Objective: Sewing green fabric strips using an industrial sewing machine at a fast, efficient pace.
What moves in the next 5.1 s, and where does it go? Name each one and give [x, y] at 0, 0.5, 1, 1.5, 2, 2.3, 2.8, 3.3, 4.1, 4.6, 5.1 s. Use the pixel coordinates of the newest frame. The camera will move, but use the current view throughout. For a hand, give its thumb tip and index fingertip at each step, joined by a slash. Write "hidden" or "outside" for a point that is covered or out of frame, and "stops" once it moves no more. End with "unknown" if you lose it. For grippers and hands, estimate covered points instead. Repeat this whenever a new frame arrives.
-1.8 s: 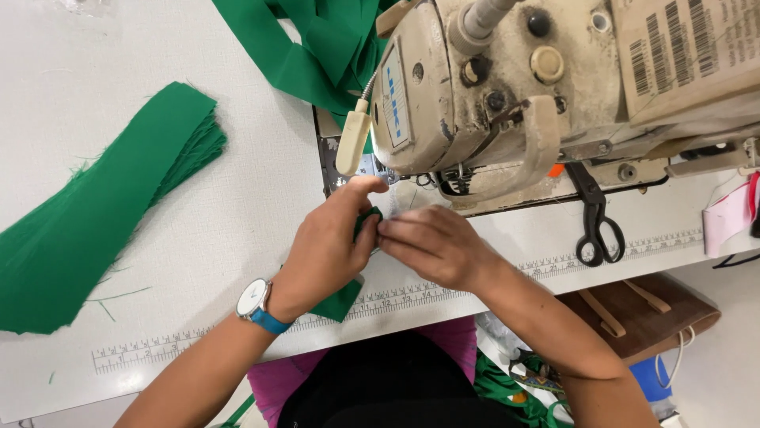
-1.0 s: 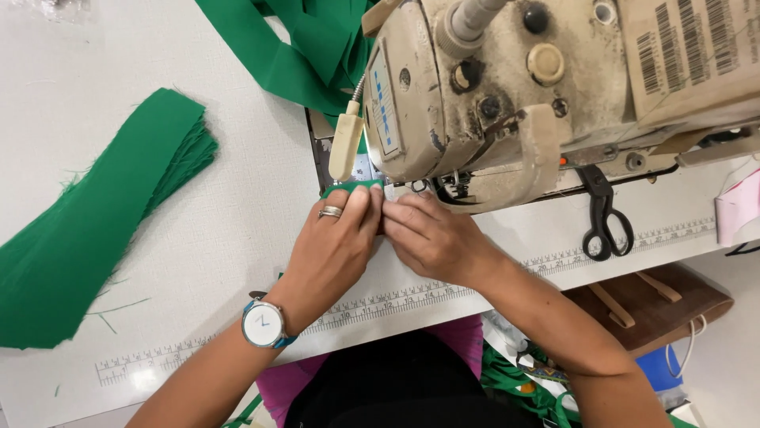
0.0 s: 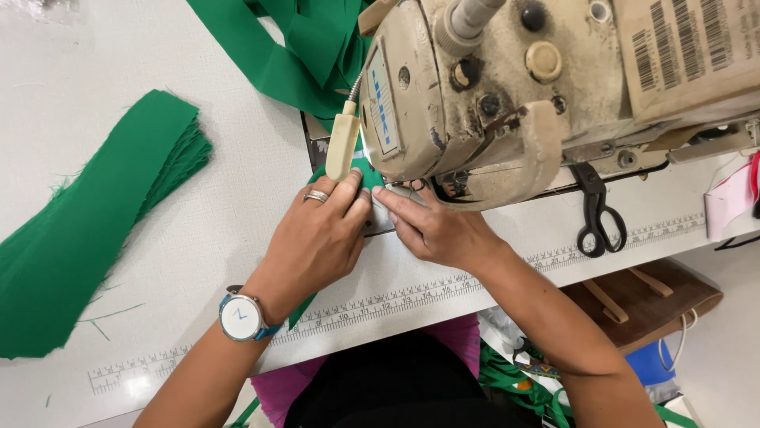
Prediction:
green fabric strip: [338, 202] [319, 246] [314, 110] [288, 117] stops
green fabric strip: hidden hidden hidden [54, 254] [373, 268] [382, 265] [376, 268] [377, 264] [364, 258] [355, 258] [354, 180]
left hand: [362, 220]/[367, 192] [354, 195]/[360, 169] [322, 161]/[302, 156] [164, 128]/[162, 133] [371, 224]/[375, 228] [383, 220]/[382, 214] [378, 221]/[376, 213] [376, 214]/[386, 204] [359, 210]/[365, 183] [368, 207]/[373, 202] [366, 210]/[375, 172]
right hand: [398, 215]/[376, 194] [398, 217]/[374, 189] [398, 216]/[380, 180] [390, 218]/[375, 181] [398, 233]/[393, 205] [396, 222]/[393, 204] [402, 223]/[393, 213] [404, 214]/[399, 202] [394, 225]/[381, 226] [380, 241]/[372, 241] [391, 222]/[376, 209]

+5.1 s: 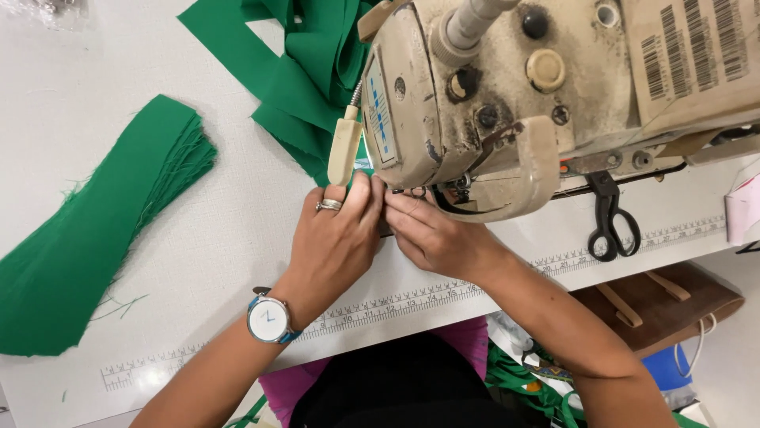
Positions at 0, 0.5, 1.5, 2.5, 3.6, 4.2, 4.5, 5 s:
green fabric strip: [359, 184] [362, 178] [361, 175] [297, 123] [303, 108] stops
green fabric strip: hidden hidden hidden hidden [69, 246] [330, 302] [368, 291] [372, 289]
left hand: [371, 214]/[380, 176] [377, 218]/[377, 175] [370, 214]/[377, 194] [345, 172]/[350, 156] [159, 139]/[150, 134] [348, 254]/[352, 251] [383, 247]/[379, 230] [370, 234]/[381, 228]
right hand: [395, 226]/[380, 213] [396, 224]/[372, 206] [405, 221]/[376, 204] [416, 214]/[389, 189] [407, 209]/[393, 189] [406, 248]/[386, 216] [403, 226]/[402, 218] [404, 225]/[395, 216]

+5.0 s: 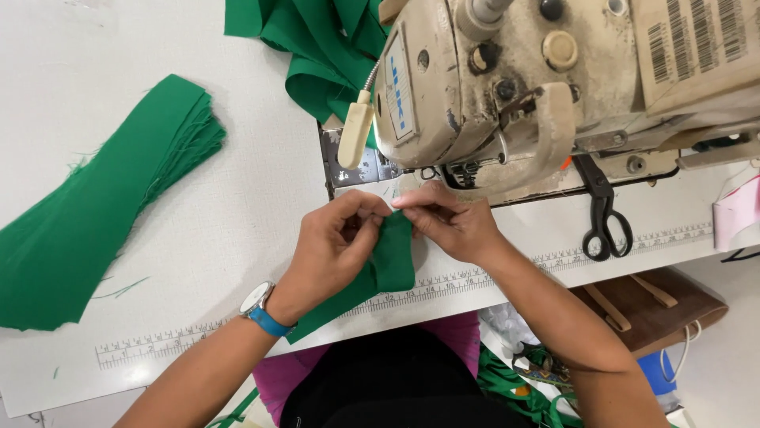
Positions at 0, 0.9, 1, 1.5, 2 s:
left hand: [375, 218]/[386, 213] [381, 215]/[388, 207] [379, 218]/[388, 208] [374, 219]/[382, 213] [369, 209]/[376, 197]
right hand: [408, 213]/[400, 203] [405, 213]/[397, 203] [406, 211]/[399, 201] [409, 223]/[403, 222] [402, 225]/[389, 226]

